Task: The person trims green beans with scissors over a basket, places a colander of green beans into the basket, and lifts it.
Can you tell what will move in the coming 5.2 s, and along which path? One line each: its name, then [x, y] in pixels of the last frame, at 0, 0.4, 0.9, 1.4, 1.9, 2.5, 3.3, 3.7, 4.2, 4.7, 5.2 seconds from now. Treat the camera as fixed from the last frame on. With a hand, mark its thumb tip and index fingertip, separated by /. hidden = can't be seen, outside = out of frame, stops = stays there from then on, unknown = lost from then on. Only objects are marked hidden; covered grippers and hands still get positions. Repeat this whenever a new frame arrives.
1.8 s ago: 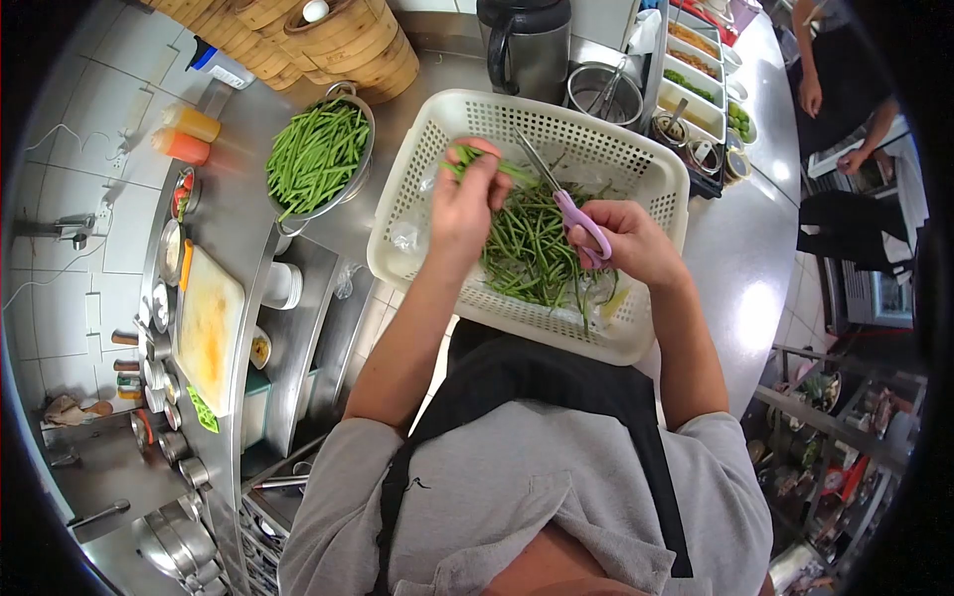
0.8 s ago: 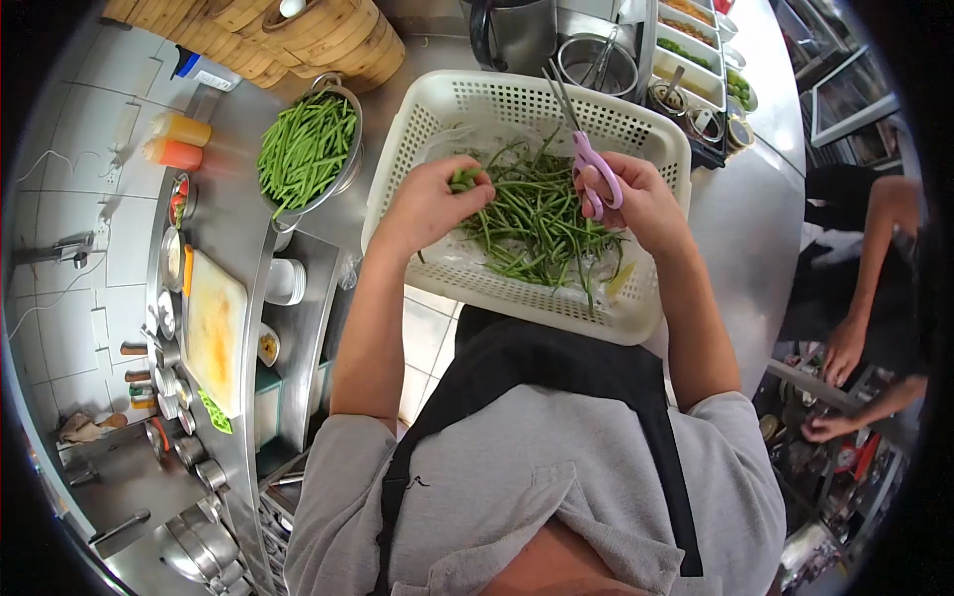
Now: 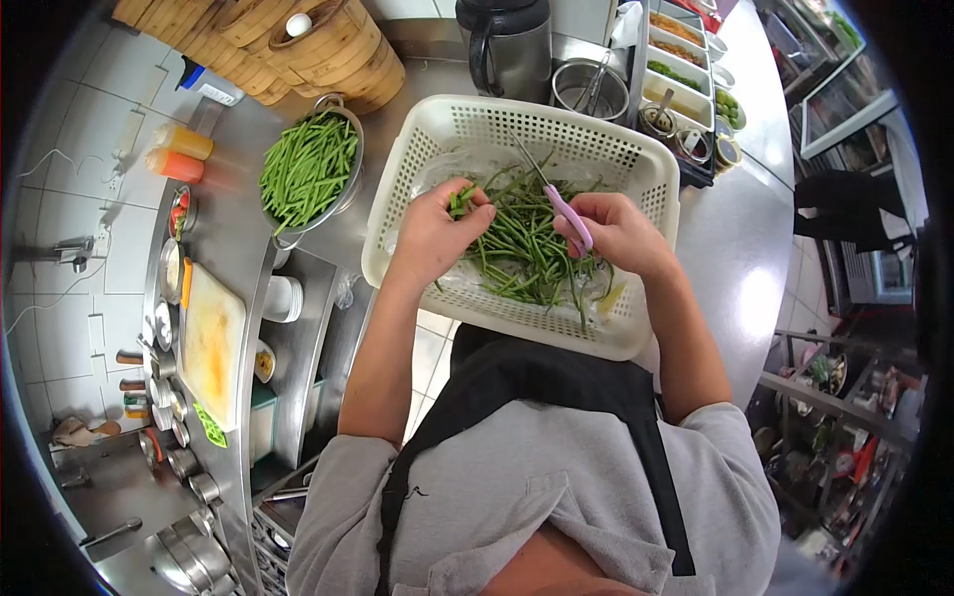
handful of green beans: [461, 203] [456, 188] [461, 183] [438, 170] [465, 194] [492, 219] [469, 186] [467, 182] [448, 181] [479, 207] [484, 208]
left hand: [490, 206]/[481, 204] [482, 181]/[478, 181] [472, 159]/[476, 164] [446, 156]/[451, 155] [481, 236]/[464, 227] [494, 228]/[489, 214] [483, 178]/[487, 170] [480, 177]/[485, 168] [445, 152]/[462, 159] [509, 204]/[503, 213] [512, 205]/[501, 210]

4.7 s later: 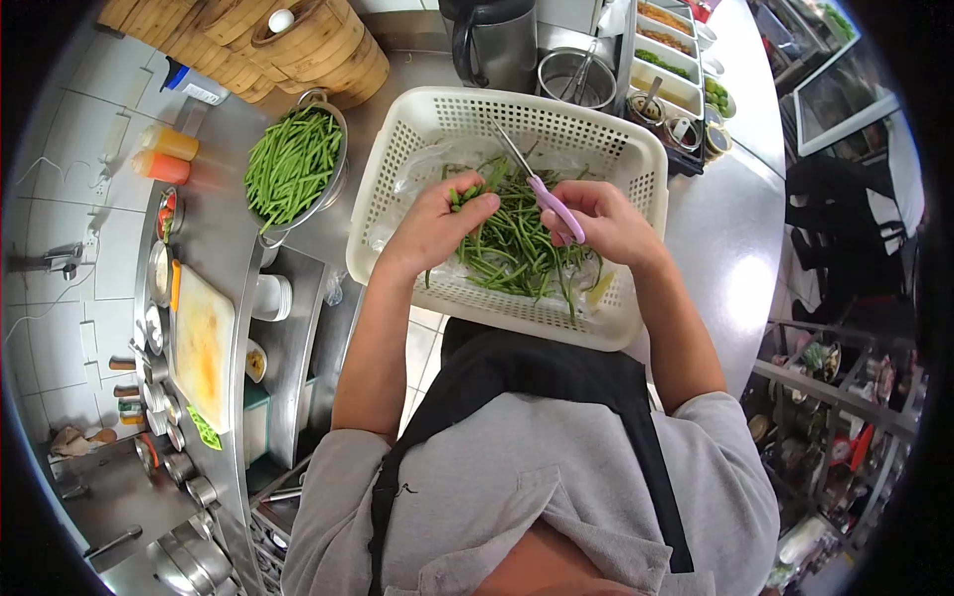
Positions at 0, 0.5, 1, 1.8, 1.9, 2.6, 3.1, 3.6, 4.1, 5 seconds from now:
handful of green beans: [464, 198] [468, 199] [471, 202] [284, 112] [285, 117] [280, 133] [280, 133] hidden hidden hidden
left hand: [494, 194]/[487, 204] [497, 195]/[486, 201] [499, 196]/[484, 198] [278, 118]/[266, 109] [286, 117]/[273, 103] [302, 125]/[267, 120] [290, 130]/[269, 115] [309, 132]/[275, 123] [309, 136]/[280, 124] [429, 186]/[425, 169]

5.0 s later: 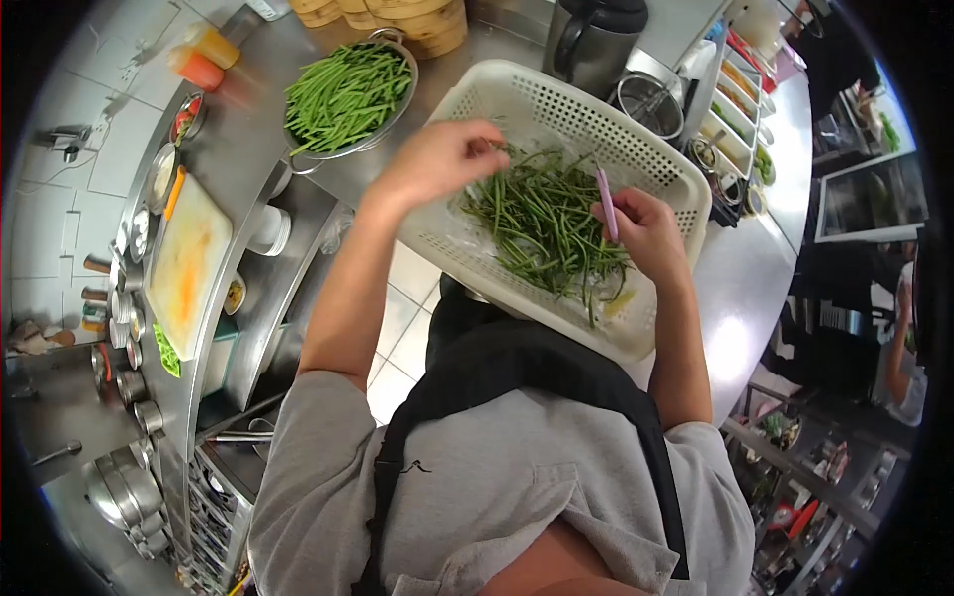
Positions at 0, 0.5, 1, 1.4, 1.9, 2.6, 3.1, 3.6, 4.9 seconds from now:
pink-handled scissors: [602, 180] [640, 164] [644, 159] [640, 159] [623, 162] [615, 167] [599, 189] [587, 190] [586, 187]
single green bean: hidden hidden hidden [550, 129] [549, 131] [531, 122] hidden hidden hidden
left hand: [502, 158]/[498, 141] [545, 224]/[567, 200] [580, 289]/[585, 287] [562, 142]/[567, 140] [555, 136]/[551, 140] [524, 110]/[533, 100] [532, 119]/[536, 103] [556, 153]/[556, 151] [560, 155]/[562, 153]
right hand: [598, 205]/[602, 213] [628, 182]/[627, 192] [637, 184]/[630, 184] [630, 187]/[636, 199] [622, 196]/[629, 194] [620, 203]/[630, 192] [607, 230]/[611, 224] [596, 223]/[606, 216] [599, 223]/[609, 213]

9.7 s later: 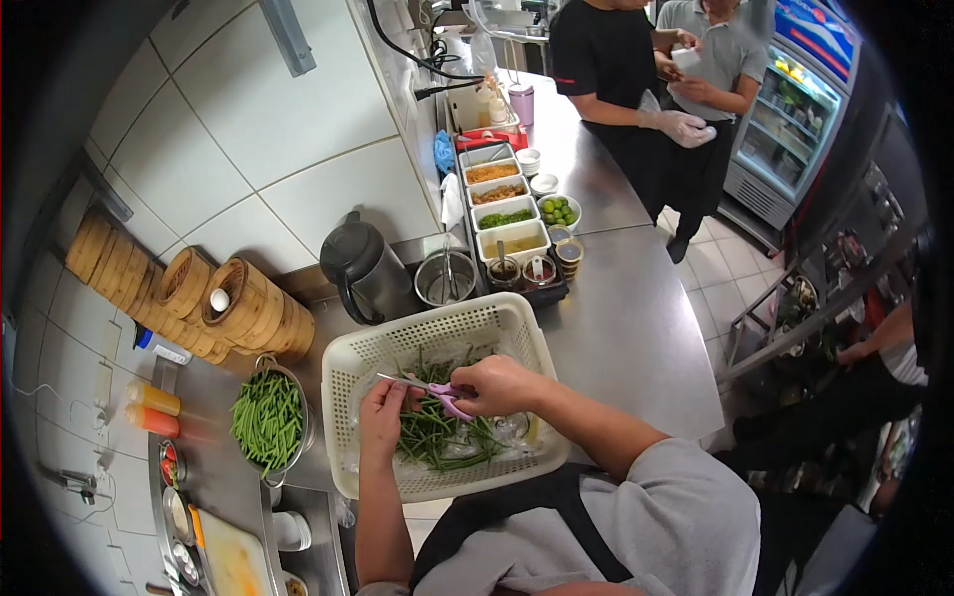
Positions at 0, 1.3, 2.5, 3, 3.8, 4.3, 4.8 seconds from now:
pink-handled scissors: [431, 389] [433, 390] [443, 350] [439, 355] [434, 370] [431, 376] [435, 363]
single green bean: hidden hidden [399, 368] [399, 365] [381, 366] [408, 376] [367, 367]
left hand: [399, 378]/[411, 374] outside [383, 368]/[391, 369] [387, 372]/[391, 371] [380, 369]/[385, 374] [408, 381]/[411, 376] [365, 367]/[375, 359]
right hand: [455, 403]/[468, 390] [451, 403]/[462, 390] [447, 373]/[454, 364] [447, 378]/[454, 368] [444, 392]/[452, 379] [445, 398]/[452, 383] [442, 389]/[452, 378]

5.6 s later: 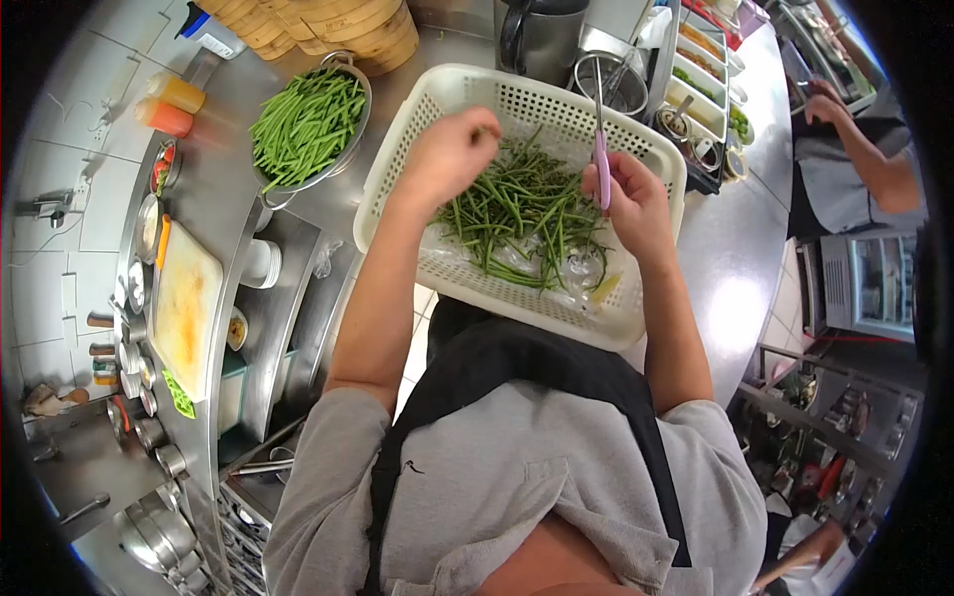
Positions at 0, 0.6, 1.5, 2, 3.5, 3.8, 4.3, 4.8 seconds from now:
pink-handled scissors: [601, 142] [575, 165] [563, 179] [561, 183] [573, 168] [585, 171] [563, 199] [565, 213]
metal colander of green beans: [312, 128] [312, 128] [312, 128] [312, 128] [312, 128] [311, 128] [316, 130] [285, 136]
single green bean: [465, 135] [444, 156] [447, 149] [479, 153] hidden hidden hidden hidden
left hand: [485, 134]/[486, 130] [473, 164]/[465, 163] [478, 172]/[473, 167] [503, 158]/[504, 151] [227, 135]/[217, 140] [249, 160]/[259, 159] [276, 165]/[288, 171] [241, 177]/[254, 180]
right hand: [586, 167]/[588, 166] [571, 191]/[569, 193] [563, 212]/[564, 217] [564, 215]/[561, 216] [572, 192]/[571, 183] [581, 193]/[577, 180] [560, 217]/[581, 213] [567, 229]/[586, 229]

